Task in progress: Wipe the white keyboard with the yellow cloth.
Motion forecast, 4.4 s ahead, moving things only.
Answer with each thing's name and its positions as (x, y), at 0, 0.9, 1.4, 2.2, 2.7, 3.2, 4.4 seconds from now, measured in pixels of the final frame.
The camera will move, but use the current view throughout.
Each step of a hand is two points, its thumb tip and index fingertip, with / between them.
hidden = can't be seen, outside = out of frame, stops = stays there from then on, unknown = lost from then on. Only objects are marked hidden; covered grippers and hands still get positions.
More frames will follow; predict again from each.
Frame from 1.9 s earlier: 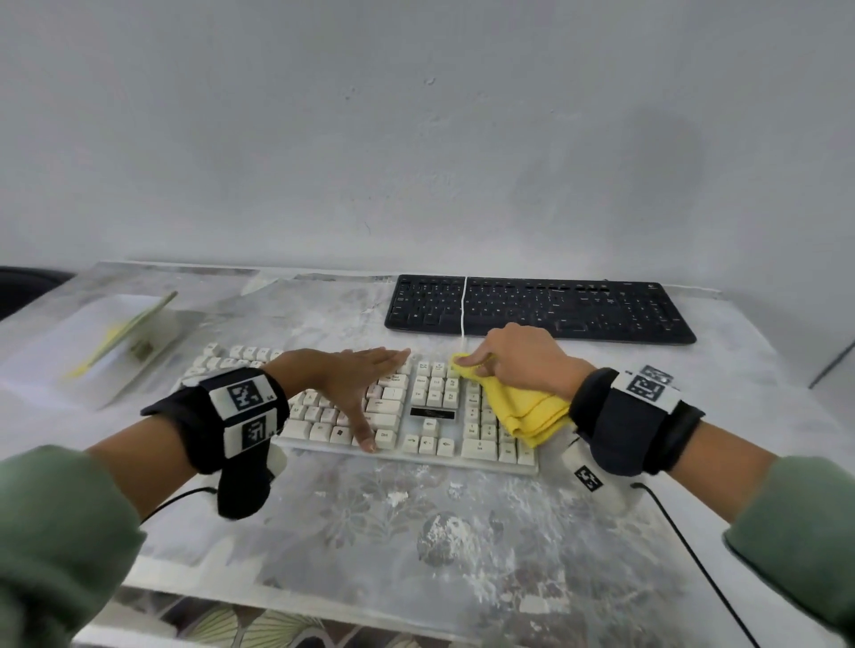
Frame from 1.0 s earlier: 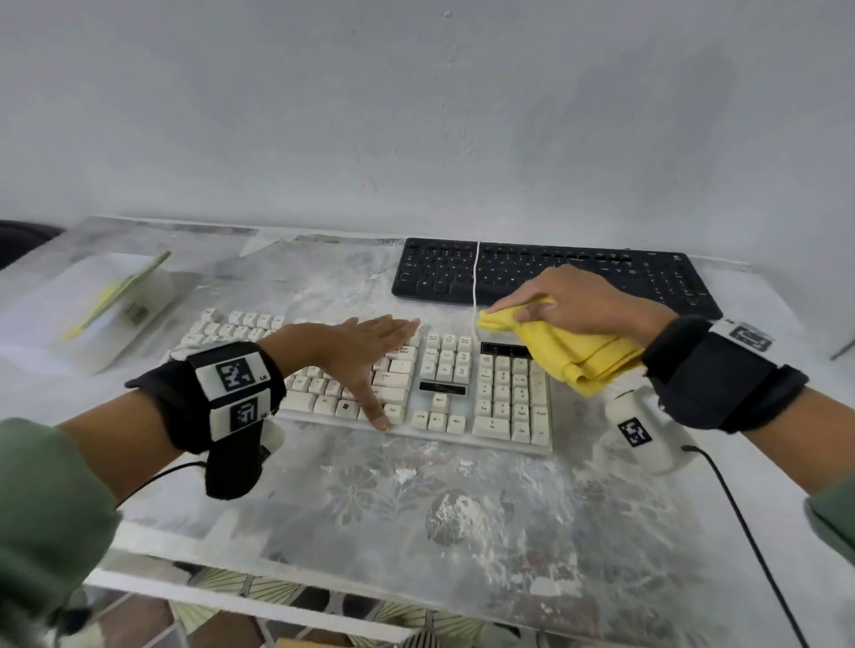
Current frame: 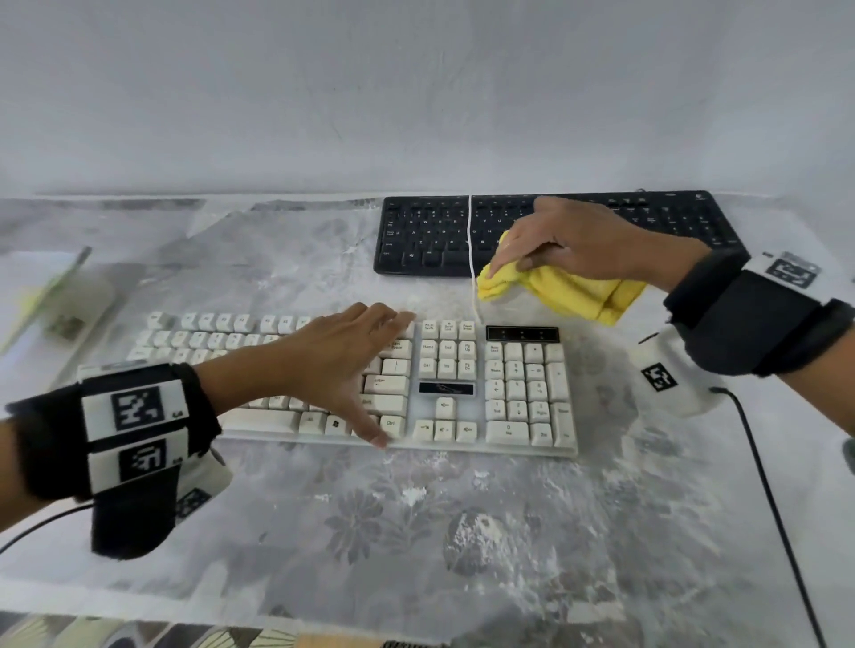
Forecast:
yellow cloth: (568, 289) (578, 345) (587, 336) (686, 337) (718, 330) (712, 336) (686, 314)
white keyboard: (350, 379) (335, 376) stops
left hand: (392, 445)/(416, 308) (405, 446)/(395, 304) (408, 449)/(395, 307) stops
right hand: (513, 264)/(481, 267) (525, 299)/(488, 322) (538, 300)/(491, 314) (594, 291)/(553, 288) (632, 284)/(594, 293) (622, 292)/(582, 305) (604, 263)/(564, 261)

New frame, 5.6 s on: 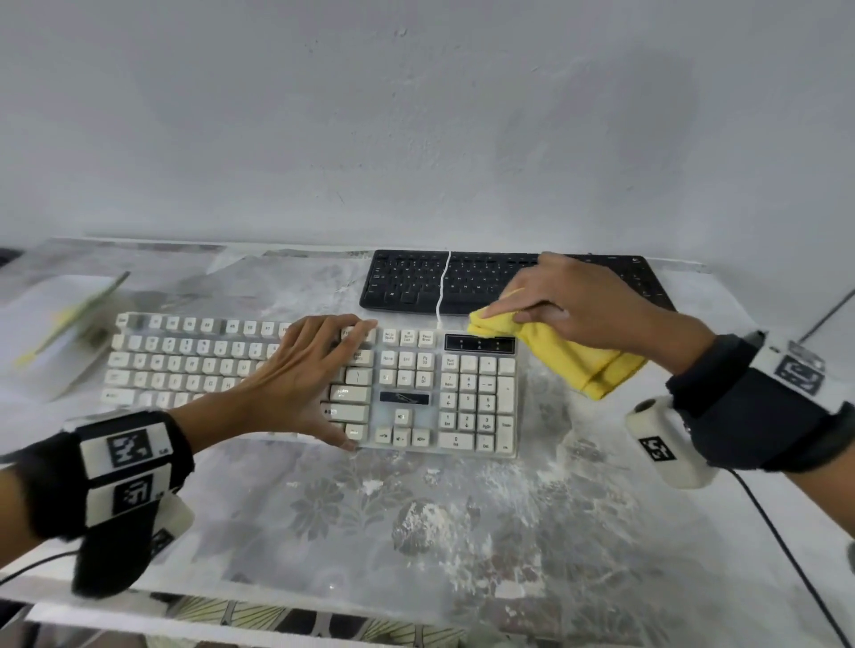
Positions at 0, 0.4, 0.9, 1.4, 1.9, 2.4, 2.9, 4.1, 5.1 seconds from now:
yellow cloth: (572, 357) (516, 395) (498, 415) (443, 413) (448, 424) (446, 400) (461, 393) (496, 397) (493, 413)
white keyboard: (314, 381) (310, 382) (307, 381) (286, 378) (289, 377) (281, 379) (303, 379) stops
right hand: (510, 312)/(476, 309) (498, 354)/(463, 371) (465, 350)/(441, 362) (431, 337)/(421, 312) (421, 384)/(410, 347) (426, 384)/(422, 319) (456, 372)/(424, 345) (477, 360)/(432, 353) (479, 377)/(432, 371)

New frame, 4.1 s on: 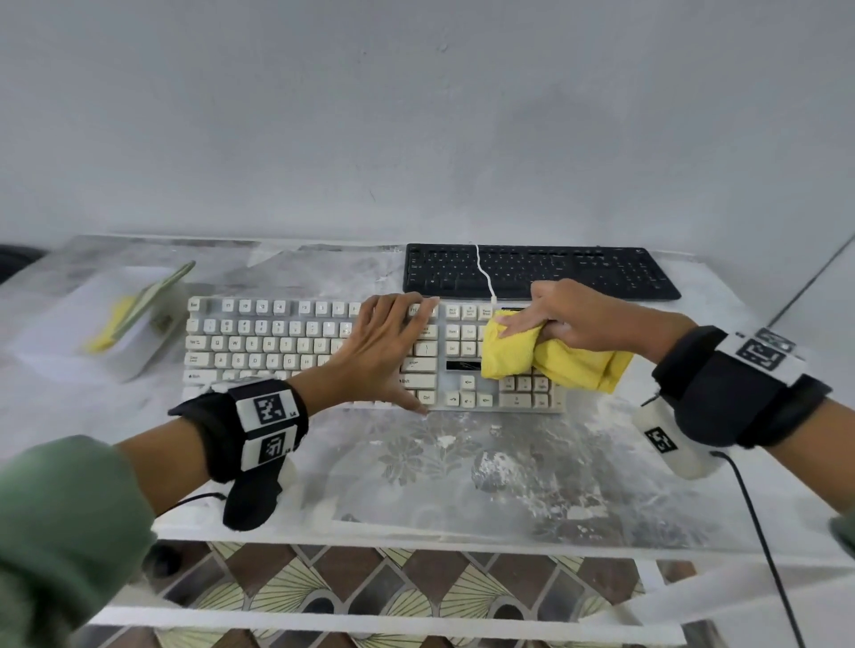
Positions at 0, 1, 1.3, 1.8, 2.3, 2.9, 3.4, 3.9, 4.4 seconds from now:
yellow cloth: (554, 358) (553, 371) (558, 360) (575, 337) (543, 338) (606, 336) (586, 361) (606, 338) (594, 365)
left hand: (439, 410)/(427, 305) (440, 411)/(427, 306) (440, 412)/(428, 304) (435, 407)/(430, 310) (434, 404)/(432, 321) stops
right hand: (535, 328)/(495, 324) (539, 342)/(497, 338) (547, 326)/(504, 314) (553, 302)/(536, 278) (504, 301)/(489, 286) (562, 310)/(536, 294) (547, 326)/(521, 323) (567, 304)/(538, 291) (558, 334)/(530, 319)

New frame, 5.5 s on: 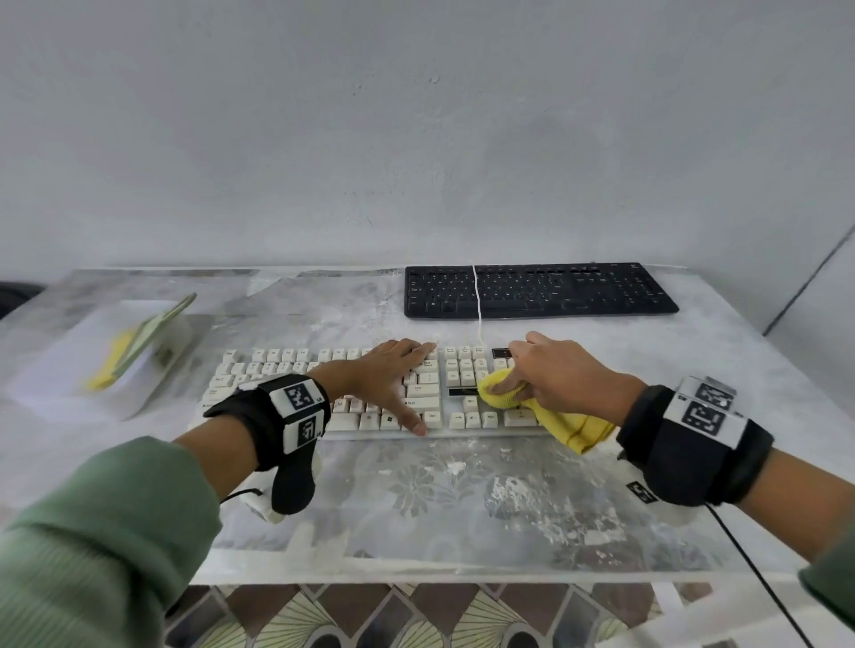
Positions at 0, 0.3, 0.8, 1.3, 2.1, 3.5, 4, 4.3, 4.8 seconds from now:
yellow cloth: (554, 417) (590, 369) (570, 388) (587, 388) (536, 450) (647, 483) (652, 488) (660, 434) (511, 365)
left hand: (434, 432)/(434, 344) (433, 433)/(433, 344) (434, 433)/(433, 344) (437, 434)/(434, 344) (432, 438)/(432, 343) (434, 439)/(432, 344) (436, 438)/(430, 343) (436, 418)/(431, 340) (514, 300)/(463, 280)
right hand: (508, 383)/(489, 392) (544, 344)/(520, 337) (550, 348)/(517, 337) (556, 353)/(538, 332) (502, 409)/(461, 414) (618, 433)/(579, 432) (606, 429)/(586, 426) (620, 378)/(601, 350) (528, 304)/(514, 286)

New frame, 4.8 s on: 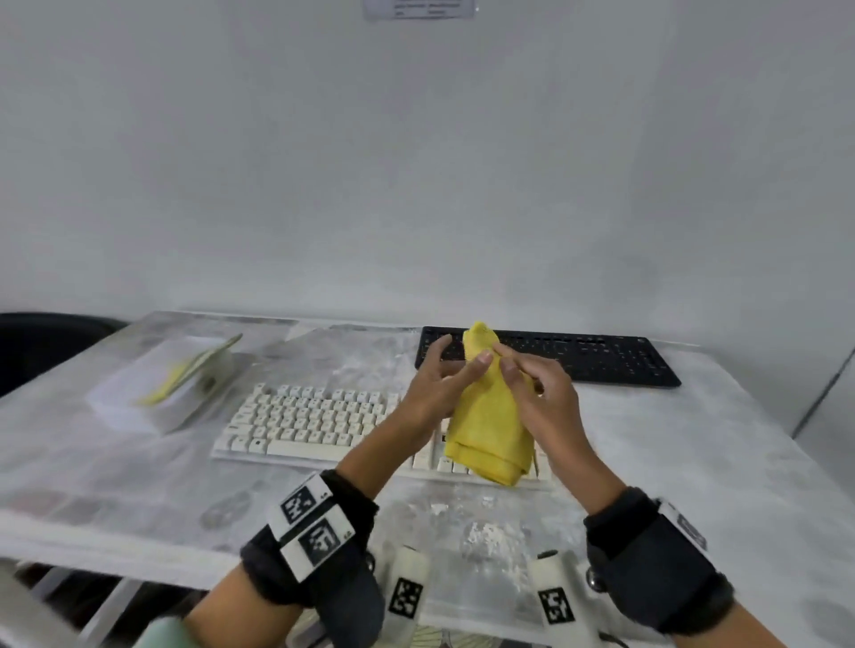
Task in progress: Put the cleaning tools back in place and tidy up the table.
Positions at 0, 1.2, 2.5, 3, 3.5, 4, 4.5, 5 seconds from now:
yellow cloth: (488, 412) (209, 352) (133, 361) (164, 379) (168, 380) (148, 384) stops
green dustpan with yellow-bristled brush: (187, 370) (187, 370) (213, 340) (231, 337) (227, 341) (182, 358) (187, 373) (174, 375)
left hand: (488, 352)/(455, 336) (216, 332)/(226, 299) (144, 358)/(165, 332) (171, 382)/(193, 355) (186, 390)/(194, 366) (142, 331)/(160, 319) (182, 347)/(199, 349) (304, 373)/(310, 355)
right hand: (501, 357)/(493, 342) (248, 317)/(251, 292) (245, 306)/(263, 287) (263, 309)/(300, 288) (257, 313)/(294, 292) (212, 332)/(249, 314) (215, 347)/(254, 326) (403, 375)/(422, 353)

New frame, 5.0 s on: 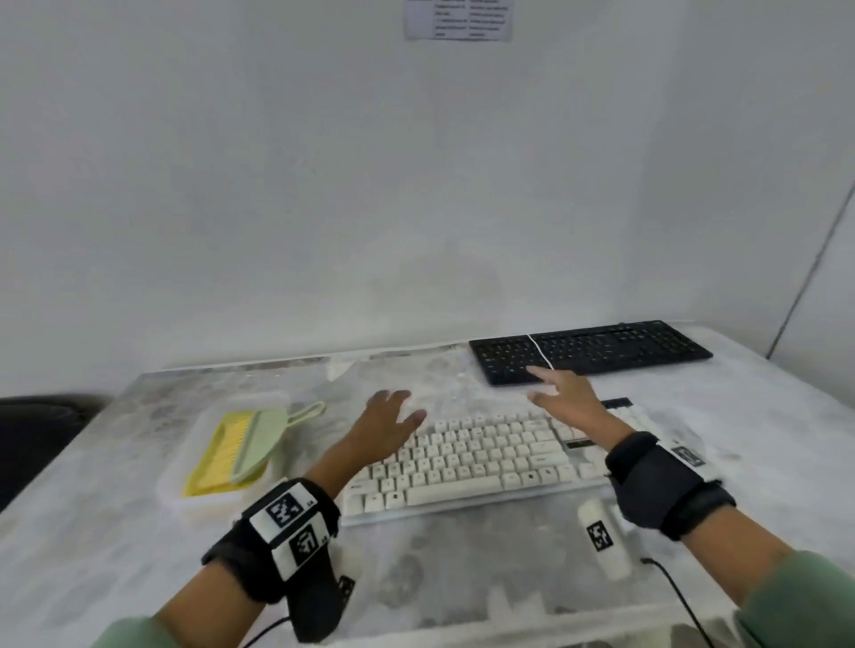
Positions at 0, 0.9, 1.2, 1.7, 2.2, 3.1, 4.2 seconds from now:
yellow cloth: (216, 461) (216, 461) (216, 461) (216, 461) (216, 461) (216, 461) (141, 384)
white keyboard: (514, 457) (488, 345) (392, 315) (337, 373) (341, 376) (353, 377) (353, 377)
green dustpan with yellow-bristled brush: (256, 442) (256, 442) (256, 442) (256, 442) (256, 442) (256, 442) (174, 372)
translucent white plastic container: (227, 468) (227, 468) (227, 468) (227, 468) (227, 468) (227, 468) (157, 398)
left hand: (421, 410)/(406, 391) (386, 339)/(351, 328) (298, 310)/(280, 309) (248, 371)/(251, 360) (276, 360)/(260, 371) (199, 455)/(207, 444) (137, 358)/(152, 357)
right hand: (525, 392)/(527, 367) (566, 329)/(584, 307) (475, 303)/(495, 286) (409, 365)/(434, 345) (393, 352)/(431, 344) (260, 443)/(275, 393) (139, 384)/(173, 359)

